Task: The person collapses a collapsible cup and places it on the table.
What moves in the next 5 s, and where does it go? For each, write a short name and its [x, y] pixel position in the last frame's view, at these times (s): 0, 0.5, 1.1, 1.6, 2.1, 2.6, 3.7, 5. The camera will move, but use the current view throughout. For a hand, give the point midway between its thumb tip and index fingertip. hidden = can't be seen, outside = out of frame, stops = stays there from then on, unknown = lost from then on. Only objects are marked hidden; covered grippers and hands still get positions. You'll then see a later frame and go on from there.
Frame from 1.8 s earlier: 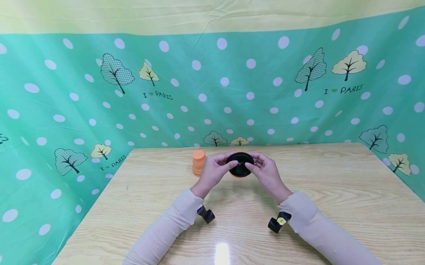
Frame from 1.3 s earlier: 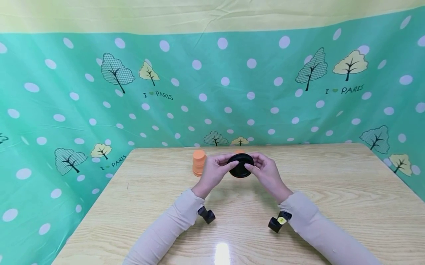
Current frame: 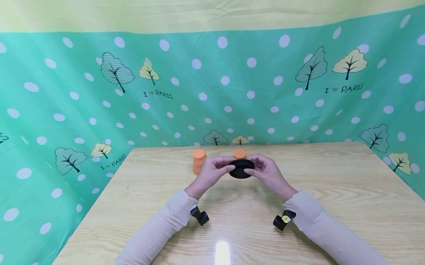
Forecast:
black collapsible cup: [242, 169] [240, 168] [238, 167] [241, 165] [241, 166] [243, 166] [274, 156] [284, 166]
left hand: [234, 165] [235, 167] [236, 169] [231, 155] [238, 163] [239, 163] [239, 158] [238, 155]
right hand: [243, 167] [243, 162] [241, 162] [240, 161] [241, 162] [244, 162] [273, 154] [284, 166]

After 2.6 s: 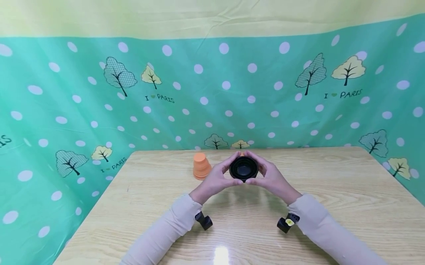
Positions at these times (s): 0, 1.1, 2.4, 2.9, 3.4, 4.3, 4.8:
black collapsible cup: [244, 169] [274, 160] [285, 170] [285, 170] [285, 171] [286, 169] [289, 167]
orange collapsible cup: [242, 155] [242, 155] [242, 155] [242, 155] [242, 155] [249, 160] [252, 161]
left hand: [239, 166] [239, 162] [239, 158] [240, 155] stops
right hand: [244, 165] [274, 158] [284, 169] [285, 170] [284, 170] [284, 167] [276, 162]

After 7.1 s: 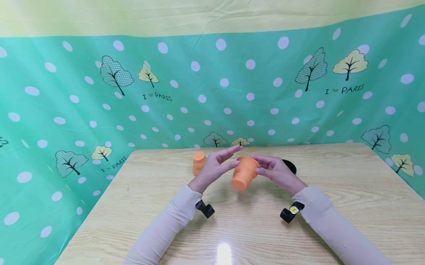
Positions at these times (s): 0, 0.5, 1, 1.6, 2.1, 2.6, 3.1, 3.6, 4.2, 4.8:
orange collapsible cup: [244, 173] [244, 176] [244, 179] [245, 176] [244, 176] [244, 174] [246, 167] [249, 162] [244, 162] [244, 173]
left hand: [238, 155] [241, 160] [242, 165] [241, 162] [241, 163] [240, 162] [237, 155] [238, 153] [236, 153] [240, 160]
right hand: [251, 164] [250, 165] [249, 166] [247, 165] [245, 165] [245, 164] [248, 158] [252, 154] [252, 156] [242, 162]

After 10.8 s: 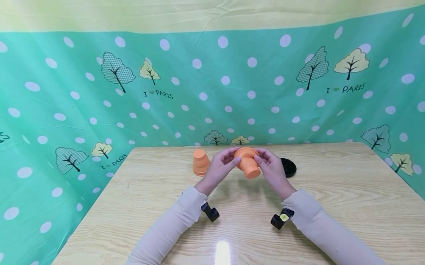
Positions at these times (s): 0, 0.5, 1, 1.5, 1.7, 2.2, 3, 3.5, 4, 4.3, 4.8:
left hand: [240, 154] [240, 155] [239, 155] [241, 157] [241, 158] [240, 157] [240, 159] stops
right hand: [252, 153] [252, 154] [251, 156] [246, 159] [244, 160] [247, 158] [247, 159] [248, 158] [248, 159] [248, 161] [245, 159]

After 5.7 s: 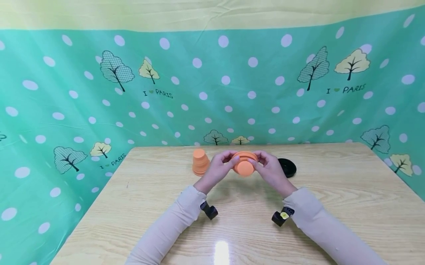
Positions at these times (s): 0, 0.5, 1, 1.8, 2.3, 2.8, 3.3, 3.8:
right hand: [247, 159] [249, 154] [249, 153] [243, 162] [241, 168] [246, 160] stops

